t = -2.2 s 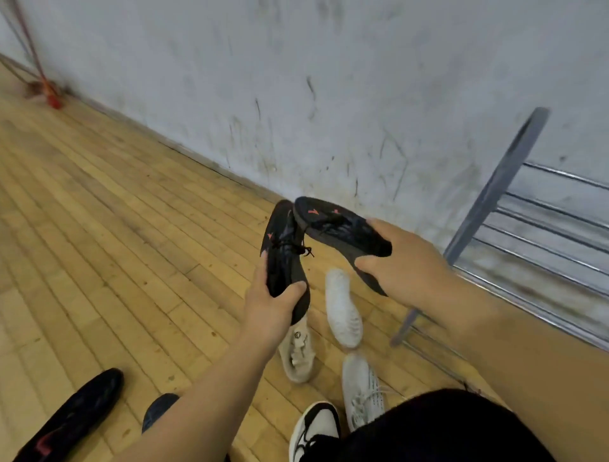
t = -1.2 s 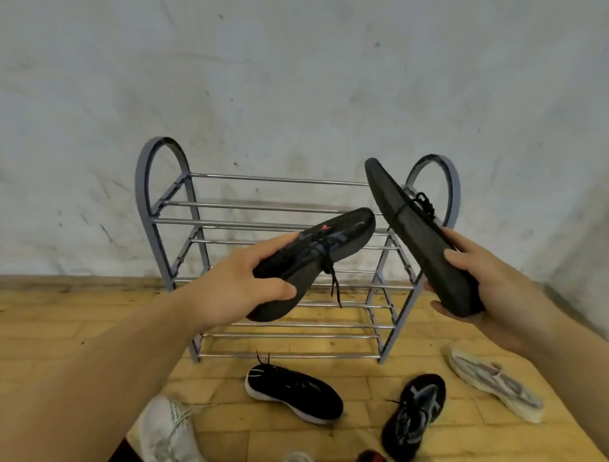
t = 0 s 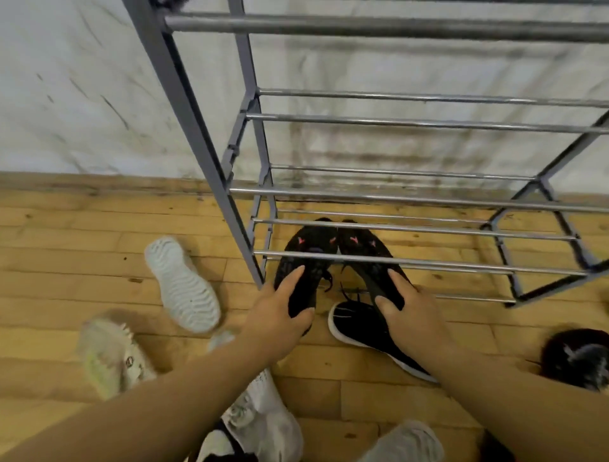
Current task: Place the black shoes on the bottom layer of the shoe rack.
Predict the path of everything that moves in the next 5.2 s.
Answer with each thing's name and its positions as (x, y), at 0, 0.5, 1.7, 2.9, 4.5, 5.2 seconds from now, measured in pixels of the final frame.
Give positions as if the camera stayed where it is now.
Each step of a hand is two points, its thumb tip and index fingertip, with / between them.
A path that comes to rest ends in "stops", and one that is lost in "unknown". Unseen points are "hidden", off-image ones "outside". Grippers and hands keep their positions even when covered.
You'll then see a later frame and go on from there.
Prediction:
black shoe with orange logo: (369, 259) (356, 241) (339, 252) stops
black shoe with orange logo: (304, 262) (308, 239) (277, 284) stops
black sneaker with green stripes: (376, 335) (376, 335) (381, 334) (398, 343) outside (486, 331)
left hand: (313, 304)/(301, 262) (320, 285)/(307, 248) (345, 357)/(339, 305) (372, 377)/(374, 306) outside outside/(557, 320)
right hand: (379, 293)/(390, 268) (347, 285)/(361, 249) (400, 362)/(403, 308) (451, 376)/(429, 313) outside outside

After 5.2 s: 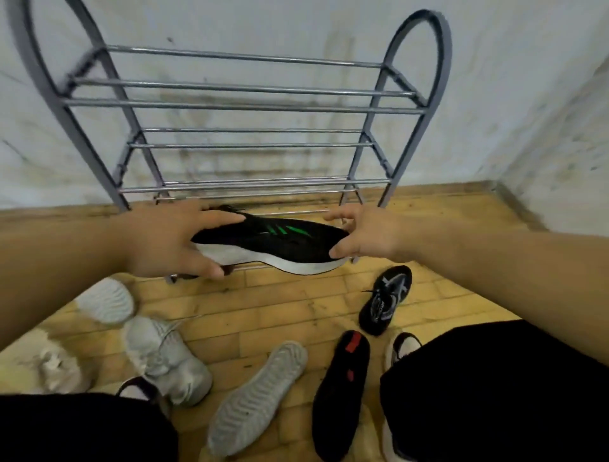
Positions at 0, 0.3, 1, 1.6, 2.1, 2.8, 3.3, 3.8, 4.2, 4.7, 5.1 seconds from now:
black sneaker with green stripes: (271, 243) (258, 265) (21, 225) outside outside outside (131, 202) (367, 247) (331, 234) (353, 239) (358, 238)
black sneaker with green stripes: hidden hidden outside outside outside outside outside (268, 225) (275, 232) (281, 226) (283, 248)
left hand: (230, 272)/(249, 209) (215, 291)/(240, 234) outside outside outside outside outside (264, 208)/(285, 186) (281, 199)/(290, 171) (295, 195)/(320, 160) (297, 213)/(325, 171)
right hand: (331, 256)/(322, 220) (303, 280)/(290, 225) (131, 258)/(100, 181) outside outside outside (125, 122)/(90, 78) (355, 149)/(341, 129) (330, 137)/(318, 123) (333, 112)/(323, 108) (328, 106)/(319, 97)

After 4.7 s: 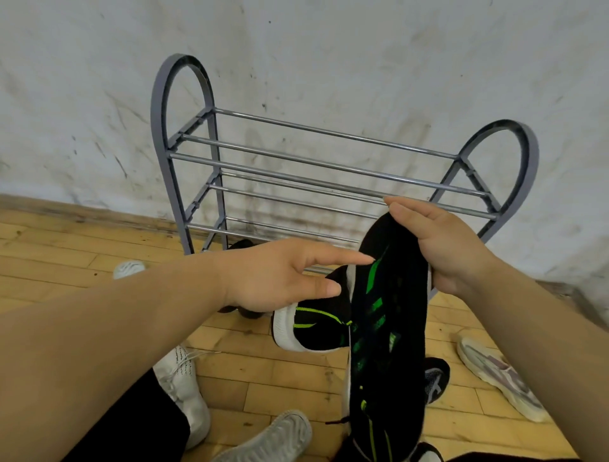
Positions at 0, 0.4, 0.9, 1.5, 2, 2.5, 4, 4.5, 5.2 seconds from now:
black sneaker with green stripes: (388, 338) (395, 345) (386, 355) (285, 281) (289, 280) (205, 290) (266, 193) (276, 209) (263, 279)
black sneaker with green stripes: (316, 312) (313, 340) (307, 349) (215, 313) (233, 300) (342, 280) (367, 223) (352, 230) (378, 219)
left hand: (337, 285)/(370, 255) (335, 307)/(372, 268) (324, 316)/(362, 281) (236, 278)/(271, 252) (222, 268)/(256, 237) (242, 256)/(244, 216) (253, 201)/(226, 128) (250, 185)/(249, 147) (268, 270)/(291, 236)
right hand: (392, 207)/(383, 199) (389, 204)/(381, 192) (370, 213)/(366, 192) (375, 255)/(365, 240) (337, 250)/(333, 228) (371, 229)/(351, 208) (387, 230)/(401, 178) (375, 236)/(383, 191) (400, 236)/(399, 190)

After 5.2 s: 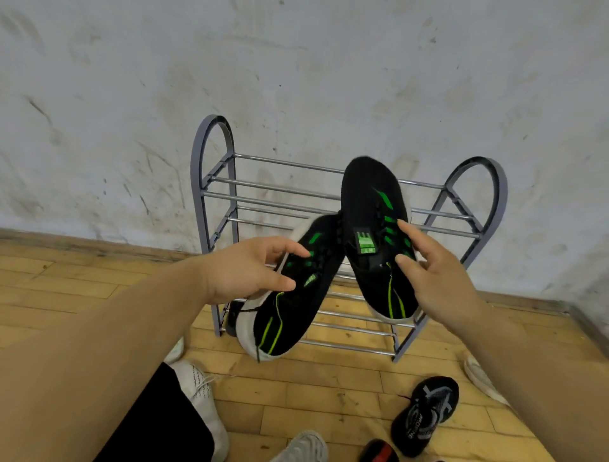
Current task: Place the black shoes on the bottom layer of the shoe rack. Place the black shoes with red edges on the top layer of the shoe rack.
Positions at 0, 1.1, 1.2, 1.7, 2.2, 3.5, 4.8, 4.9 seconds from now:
black sneaker with green stripes: (293, 286) (329, 353) (333, 339) (337, 313) (344, 307) (346, 316) stops
black sneaker with green stripes: (380, 238) (363, 334) (360, 315) (362, 302) (362, 299) (328, 324) stops
black shoe with red edges: (379, 452) (379, 452) (379, 452) (379, 452) (379, 452) (368, 439) (283, 331) (262, 326)
left hand: (292, 284)/(309, 255) (322, 352)/(324, 329) (326, 342)/(327, 322) (347, 343)/(333, 316) (350, 343)/(335, 314) (380, 460)/(368, 405) (269, 344)/(303, 278) (249, 341)/(286, 275)
right hand: (398, 252)/(395, 215) (387, 356)/(385, 341) (383, 348)/(382, 332) (359, 339)/(372, 324) (365, 343)/(376, 319) (391, 418)/(382, 409) (310, 358)/(314, 272) (289, 355)/(291, 275)

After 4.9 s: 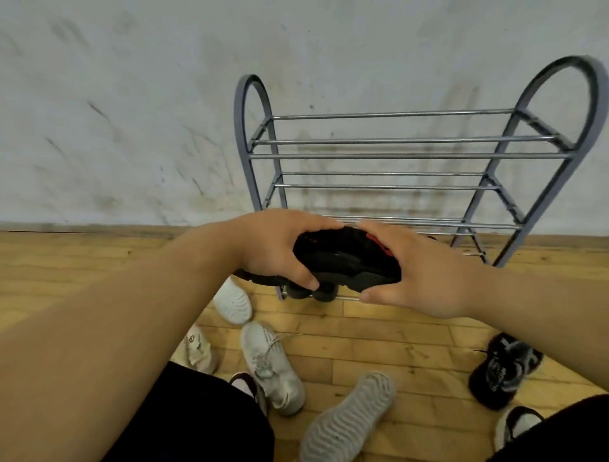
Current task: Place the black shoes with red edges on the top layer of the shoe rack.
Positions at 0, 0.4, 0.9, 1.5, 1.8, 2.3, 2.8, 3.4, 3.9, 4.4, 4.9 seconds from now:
black shoe with red edges: (333, 257) (238, 219) (95, 403) (89, 447) (86, 437) (93, 429) (112, 416) (122, 290) (367, 72) (530, 94) (508, 125)
black shoe with red edges: hidden hidden hidden outside outside outside outside (84, 371) (236, 96) (434, 95) (449, 108)
left hand: (317, 286)/(344, 222) (211, 249)/(238, 190) (61, 443)/(65, 369) outside outside outside outside (118, 359)/(68, 368) (290, 149)/(225, 78) (458, 120)/(414, 78) (473, 144)/(451, 107)
right hand: (359, 296)/(351, 219) (248, 249)/(234, 182) (97, 409)/(73, 368) (61, 444)/(45, 411) (51, 442)/(52, 407) (52, 433)/(49, 393) (72, 425)/(72, 387) (96, 303)/(112, 271) (382, 82)/(415, 28) (549, 101)/(590, 81) (512, 145)/(528, 110)

